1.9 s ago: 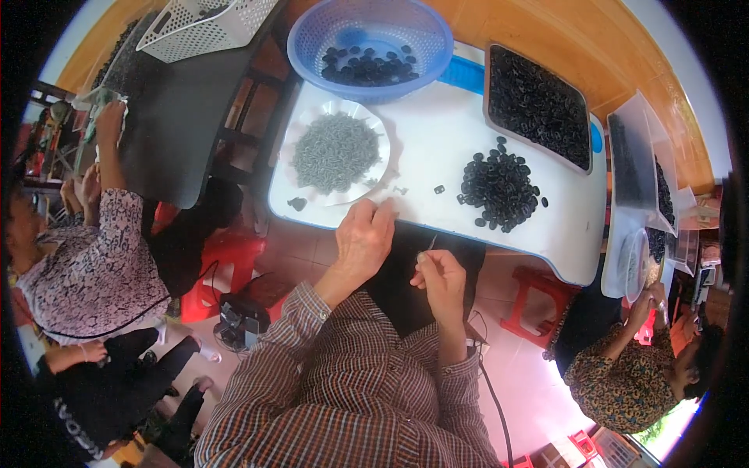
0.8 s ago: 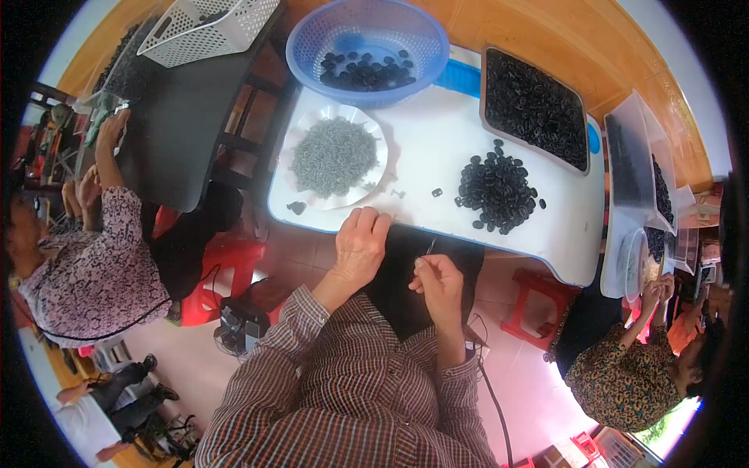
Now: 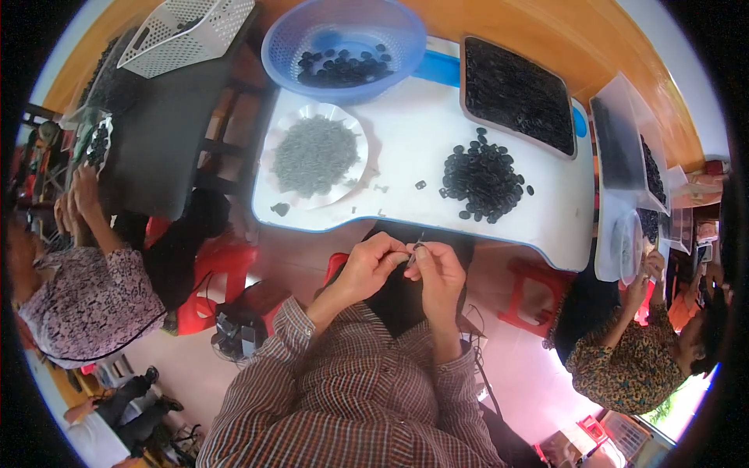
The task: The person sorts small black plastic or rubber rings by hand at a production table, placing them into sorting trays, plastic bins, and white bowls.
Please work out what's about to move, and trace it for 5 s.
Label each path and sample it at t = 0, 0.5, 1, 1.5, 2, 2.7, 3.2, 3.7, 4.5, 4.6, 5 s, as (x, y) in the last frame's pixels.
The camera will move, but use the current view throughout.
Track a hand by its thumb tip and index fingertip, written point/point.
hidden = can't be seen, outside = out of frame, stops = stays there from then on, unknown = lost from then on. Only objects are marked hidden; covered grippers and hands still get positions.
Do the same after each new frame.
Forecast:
right hand: (422, 250)/(421, 245) (424, 253)/(421, 249) (419, 256)/(414, 253) (417, 256)/(413, 254) (416, 256)/(413, 255) (413, 257)/(414, 257) (416, 258)/(417, 257) (416, 258)/(413, 259) (415, 260)/(413, 262) (415, 260)/(416, 261) (414, 261)/(419, 262)

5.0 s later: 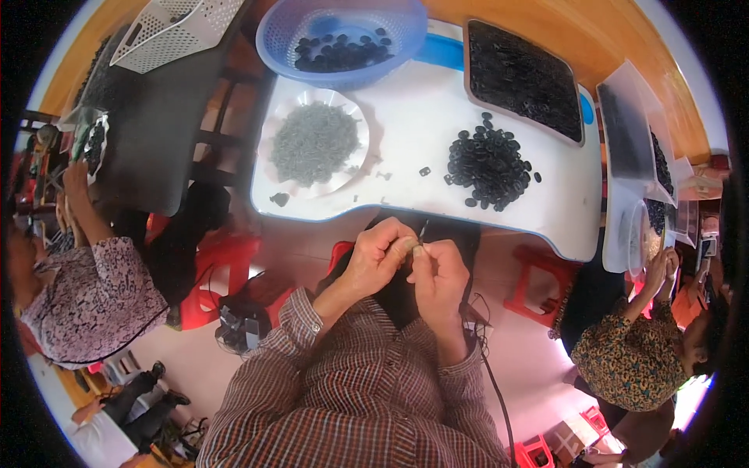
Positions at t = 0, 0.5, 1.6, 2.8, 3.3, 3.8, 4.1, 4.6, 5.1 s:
thin metal pick tool: (423, 233) (427, 230) hidden (422, 251) hidden hidden hidden hidden hidden
small black plastic ring frame: (418, 245) (428, 238) (453, 239) (471, 236) (451, 236) (448, 234) (452, 237) (446, 243) (435, 243)
black oval plastic cap: (470, 202) (470, 202) (470, 202) (451, 217) (431, 228) (429, 232) (432, 230) (422, 235) (420, 235)
left hand: (410, 238)/(410, 242) (415, 228)/(422, 233) (436, 223)/(433, 223) (446, 222)/(453, 212) (423, 215)/(435, 226) (419, 218)/(434, 222) (423, 231)/(436, 217) (413, 239)/(427, 218) (414, 243)/(424, 220)
right hand: (419, 251)/(425, 251) (432, 245)/(430, 246) (455, 245)/(452, 245) (475, 242)/(470, 238) (456, 242)/(450, 235) (453, 239)/(448, 235) (457, 242)/(452, 237) (450, 248)/(443, 245) (441, 249)/(437, 244)

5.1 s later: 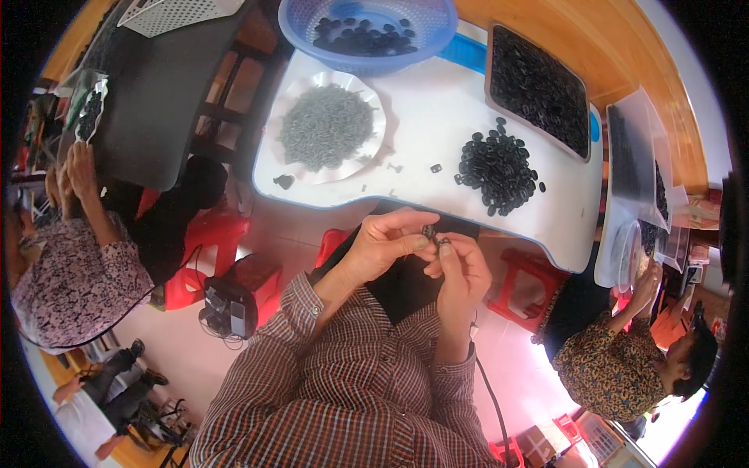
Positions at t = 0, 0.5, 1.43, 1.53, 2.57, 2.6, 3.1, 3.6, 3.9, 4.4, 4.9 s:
small black plastic ring frame: (442, 241) (435, 243) (430, 243) (430, 243) (427, 246) (427, 247) (424, 248) (423, 250) stops
black oval plastic cap: (428, 232) (422, 234) (423, 240) (423, 239) (422, 244) (422, 244) (420, 247) stops
left hand: (421, 239)/(433, 217) (414, 240)/(427, 219) (419, 249)/(436, 225) (421, 250)/(437, 227) (420, 253)/(436, 231) (419, 253)/(435, 231) (417, 257)/(432, 235) (417, 260)/(431, 239) stops
right hand: (448, 247)/(444, 242) (441, 247)/(437, 244) (437, 248)/(435, 246) (436, 248)/(435, 245) (433, 251)/(431, 248) (433, 251)/(431, 248) (433, 251)/(428, 249) (429, 253)/(428, 255) (429, 250)/(426, 253) stops

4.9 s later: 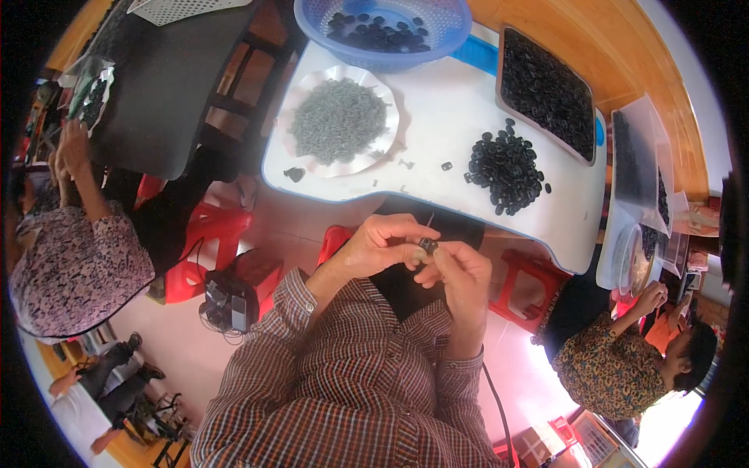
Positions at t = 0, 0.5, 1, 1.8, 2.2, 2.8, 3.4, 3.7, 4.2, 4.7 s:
thin metal pick tool: (429, 221) (429, 221) (427, 225) (429, 228) (434, 227) (435, 232) (434, 242) (432, 242) (429, 242) (425, 243)
left hand: (422, 254)/(437, 235) (424, 255)/(438, 235) (419, 259)/(434, 245) (425, 264)/(439, 249) (428, 260)/(439, 243) (400, 76)/(391, 56) (462, 193)/(463, 188) (497, 214)/(497, 207) (478, 218)/(479, 212) (445, 185)/(439, 177)
right hand: (440, 248)/(431, 249) (440, 248)/(433, 250) (432, 255)/(428, 255) (435, 254)/(430, 257) (441, 249)/(434, 252) (437, 240)/(429, 243) (449, 239)/(441, 241) (488, 244)/(482, 243) (486, 235)/(479, 235) (464, 224)/(457, 227)

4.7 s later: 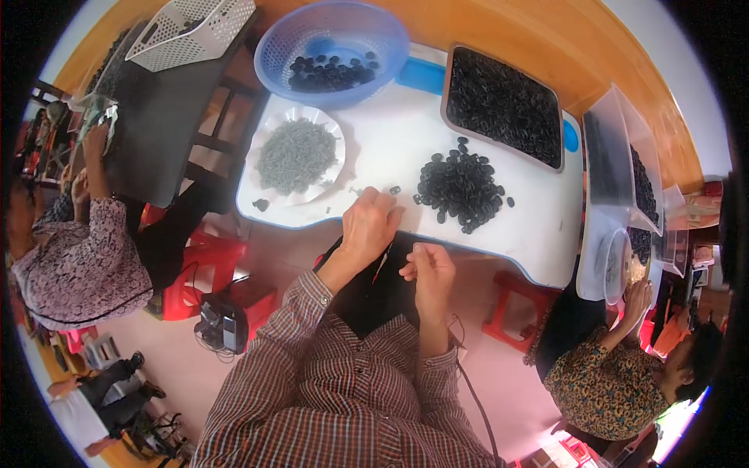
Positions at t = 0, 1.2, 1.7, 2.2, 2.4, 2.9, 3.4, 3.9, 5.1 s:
thin metal pick tool: (382, 264) (368, 262) (365, 263) (362, 263) (362, 266) (368, 255) (372, 254) (369, 255) hidden
small black plastic ring frame: (394, 190) (381, 235) (376, 246) (365, 248) (361, 249) (376, 247) (379, 241) (378, 242) (378, 250)
left hand: (398, 208)/(393, 201) (375, 231)/(381, 223) (373, 242)/(379, 244) (365, 241)/(365, 252) (364, 240)/(364, 251) (357, 230)/(359, 217) (352, 229)/(355, 218) (357, 225)/(355, 220) (370, 246)/(377, 246)
right hand: (420, 245)/(415, 249) (388, 247)/(391, 238) (385, 250)/(385, 250) (374, 254)/(376, 246) (371, 254)/(372, 244) (384, 248)/(386, 245) stops

